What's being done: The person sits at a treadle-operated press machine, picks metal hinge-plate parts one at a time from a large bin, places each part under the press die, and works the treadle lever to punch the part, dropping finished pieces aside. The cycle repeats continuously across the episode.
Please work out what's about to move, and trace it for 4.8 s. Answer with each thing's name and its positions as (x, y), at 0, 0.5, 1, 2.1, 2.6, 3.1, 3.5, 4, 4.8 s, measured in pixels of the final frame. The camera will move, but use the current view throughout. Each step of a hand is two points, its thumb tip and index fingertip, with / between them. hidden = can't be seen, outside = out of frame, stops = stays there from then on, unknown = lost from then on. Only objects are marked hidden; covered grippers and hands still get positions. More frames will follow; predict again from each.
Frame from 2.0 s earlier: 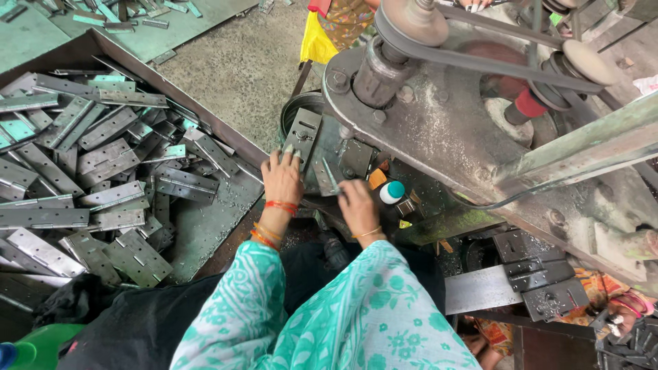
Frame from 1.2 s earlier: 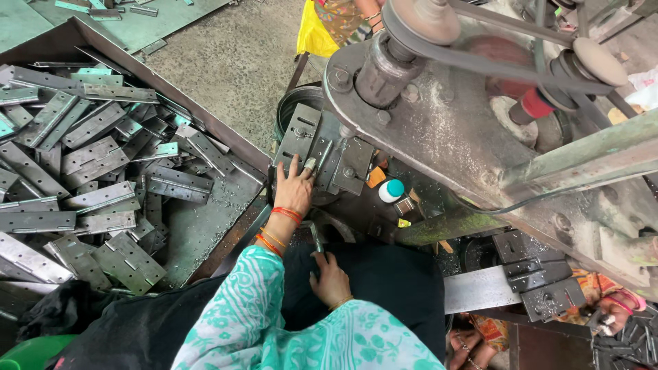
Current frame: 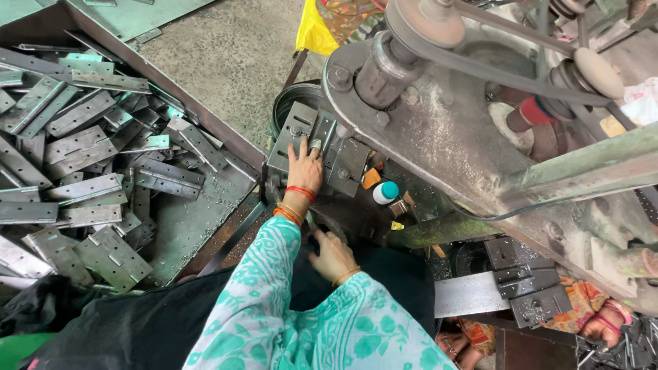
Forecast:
steel hinge with holes: (170, 179) (170, 179) (170, 179) (180, 185) (198, 155) (319, 164) (318, 168) (321, 166) (320, 163)
metal press lever with black grip: (313, 229) (311, 240) (309, 245) (311, 221) (315, 226) (312, 223) (312, 223) (310, 241) (310, 244)
left hand: (320, 162)/(320, 155) (315, 171)/(315, 158) (317, 158)/(318, 145) (193, 174)/(202, 163) (201, 164)/(198, 140) (303, 162)/(308, 141) (297, 195)/(303, 176) (304, 186)/(305, 174) (306, 182)/(307, 171)
right hand: (309, 254)/(314, 237) (305, 266)/(310, 242) (299, 271)/(301, 253) (315, 245)/(317, 230) (305, 248)/(310, 232) (305, 250)/(310, 232) (303, 250)/(310, 229) (304, 271)/(308, 250) (302, 274)/(306, 253)

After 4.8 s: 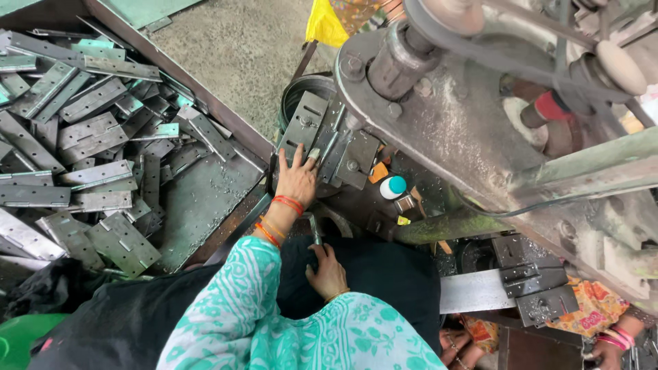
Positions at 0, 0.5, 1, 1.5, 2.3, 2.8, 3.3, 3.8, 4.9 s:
steel hinge with holes: (328, 155) (332, 143) (333, 141) (333, 140) (335, 132) (339, 127) (336, 123) (339, 127) (336, 133)
metal press lever with black grip: (316, 236) (318, 234) (319, 229) (318, 226) (320, 224) (317, 236) (318, 214) (315, 238) (315, 215)
left hand: (313, 175)/(315, 164) (323, 167)/(319, 160) (321, 167)/(319, 158) (319, 165)/(319, 153) (323, 160)/(323, 149) (330, 149)/(331, 136) (327, 151)/(324, 143) (330, 148)/(327, 141) (327, 139)/(325, 130)
right hand: (308, 265)/(311, 245) (310, 260)/(313, 241) (311, 258)/(314, 239) (312, 254)/(316, 235) (314, 248)/(320, 229) (310, 265)/(313, 246) (317, 242)/(324, 223) (306, 266)/(309, 247) (308, 241)/(315, 221)

